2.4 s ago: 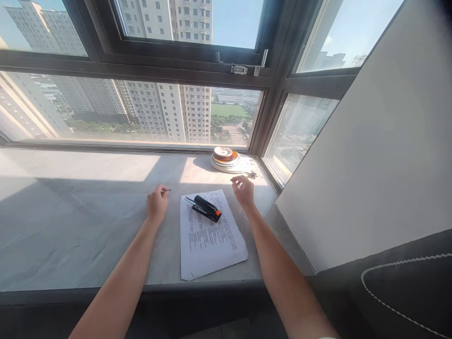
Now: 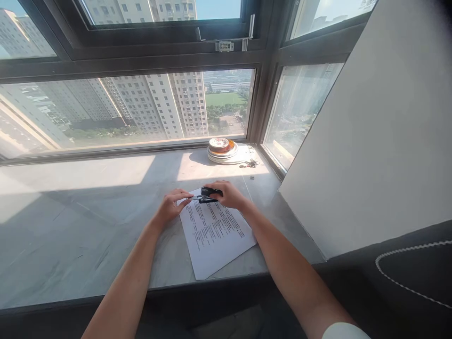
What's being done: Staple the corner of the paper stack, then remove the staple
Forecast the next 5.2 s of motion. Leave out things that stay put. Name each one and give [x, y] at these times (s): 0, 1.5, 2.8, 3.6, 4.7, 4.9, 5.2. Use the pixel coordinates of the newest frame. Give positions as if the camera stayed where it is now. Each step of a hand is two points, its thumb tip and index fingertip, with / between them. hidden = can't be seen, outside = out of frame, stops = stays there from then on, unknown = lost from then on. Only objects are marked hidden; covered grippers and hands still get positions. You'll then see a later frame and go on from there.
black stapler with orange button: [210, 195] [219, 173] [215, 189] stops
stack of printed white paper: [215, 232] [219, 230] [215, 256] [219, 254] stops
left hand: [192, 200]/[195, 197] [197, 199]/[195, 192] [205, 202]/[208, 202] [208, 201]/[211, 202] stops
right hand: [211, 195]/[202, 188] [223, 174]/[218, 166] [217, 186]/[208, 184] [210, 190]/[207, 194] [209, 193]/[206, 196] stops

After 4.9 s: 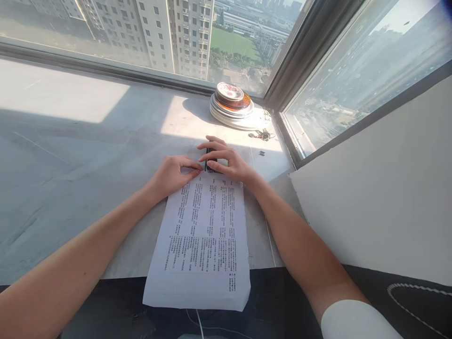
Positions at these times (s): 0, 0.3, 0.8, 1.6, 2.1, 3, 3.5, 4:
black stapler with orange button: [210, 159] [211, 159] [210, 158] [210, 158] [217, 147] [220, 145] [224, 142] [224, 141]
left hand: [202, 169]/[203, 171] [201, 170]/[203, 171] [200, 169]/[203, 170] [199, 170]/[201, 171] [197, 173]/[207, 173] [196, 173]/[208, 176] [203, 184]/[207, 176] [204, 184]/[208, 174]
right hand: [206, 163]/[199, 165] [205, 163]/[198, 165] [204, 167]/[197, 169] [214, 158]/[199, 152] [226, 146]/[215, 138] [224, 147]/[219, 135] [225, 149]/[228, 141] [224, 149]/[227, 144]

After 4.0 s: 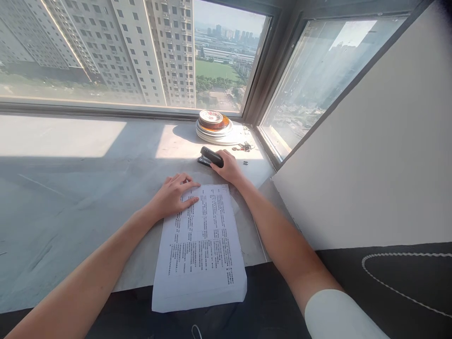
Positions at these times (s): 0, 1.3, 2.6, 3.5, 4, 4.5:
black stapler with orange button: [211, 157] [211, 157] [211, 157] [213, 158] [190, 204] [229, 190]
stack of printed white paper: [199, 242] [199, 243] [203, 243] [205, 243] [203, 245] [237, 223]
left hand: [197, 197]/[200, 188] [190, 185]/[192, 180] [197, 204]/[205, 204] [168, 168]/[174, 173] [159, 165]/[163, 169] [161, 167]/[163, 171]
right hand: [212, 164]/[214, 159] [212, 164]/[215, 161] [211, 163]/[216, 161] [214, 164]/[218, 164] [189, 213]/[197, 214] [226, 199]/[235, 200]

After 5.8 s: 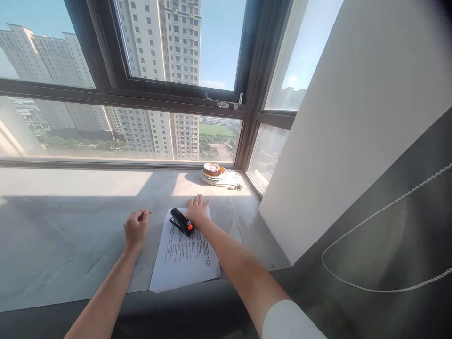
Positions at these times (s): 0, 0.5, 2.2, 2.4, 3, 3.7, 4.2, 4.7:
black stapler with orange button: [182, 222] [169, 223] [201, 228] [202, 228] [203, 228] [202, 228] [198, 225] [179, 226]
stack of printed white paper: [186, 250] [171, 251] [206, 249] [206, 250] [206, 249] [205, 249] [204, 245] [204, 245]
left hand: [146, 213]/[150, 215] [129, 222]/[134, 223] [179, 230]/[185, 223] [181, 230]/[187, 223] [176, 226]/[181, 222] [177, 224]/[180, 218] [174, 225]/[175, 219] [169, 220]/[171, 222]
right hand: [180, 208]/[193, 197] [170, 211]/[178, 196] [206, 231]/[201, 220] [213, 231]/[210, 228] [213, 228]/[216, 233] [213, 227]/[218, 232] [199, 230]/[196, 225] [183, 228]/[176, 228]

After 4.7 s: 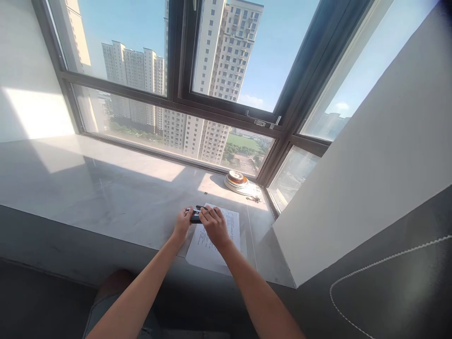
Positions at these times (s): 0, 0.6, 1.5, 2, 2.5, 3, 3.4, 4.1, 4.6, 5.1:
black stapler with orange button: [198, 215] [215, 216] [212, 220] [217, 223] stops
small strip of staples: [206, 193] [206, 193] [206, 193] [206, 193] [206, 193] [194, 200] [190, 207] [199, 209] stops
left hand: [193, 207]/[193, 209] [193, 208]/[194, 206] [205, 216]/[207, 219] [193, 208]/[197, 214] [203, 195]/[209, 191] [194, 201]/[198, 200] [191, 206]/[193, 208] [200, 209]/[201, 209] [202, 214]/[205, 214] [206, 215]/[205, 215]
right hand: [203, 216]/[197, 215] [215, 222]/[215, 217] [213, 219]/[208, 219] [251, 211]/[250, 210] [251, 216]/[247, 213] [250, 216]/[251, 209] [251, 216]/[251, 211] stops

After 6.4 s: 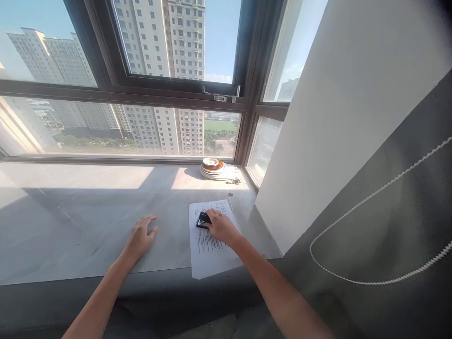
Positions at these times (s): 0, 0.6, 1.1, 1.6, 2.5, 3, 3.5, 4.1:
black stapler with orange button: [206, 221] [225, 219] [203, 220] [143, 228] [197, 220] [191, 219] [193, 210] [225, 192]
stack of printed white paper: [215, 238] [228, 235] [204, 237] [146, 246] [200, 235] [200, 239] [199, 244] [199, 240]
left hand: [156, 225]/[158, 218] [146, 230]/[148, 227] [128, 233]/[131, 231] [96, 239]/[99, 238] [92, 242]/[97, 238] [183, 202]/[186, 203] [190, 202]/[191, 202] [190, 202]/[191, 201]
right hand: [206, 224]/[205, 220] [218, 204]/[224, 194] [195, 204]/[200, 195] [138, 212]/[146, 198] [202, 191]/[199, 191] [188, 226]/[187, 214] [193, 207]/[191, 201] [223, 190]/[221, 186]

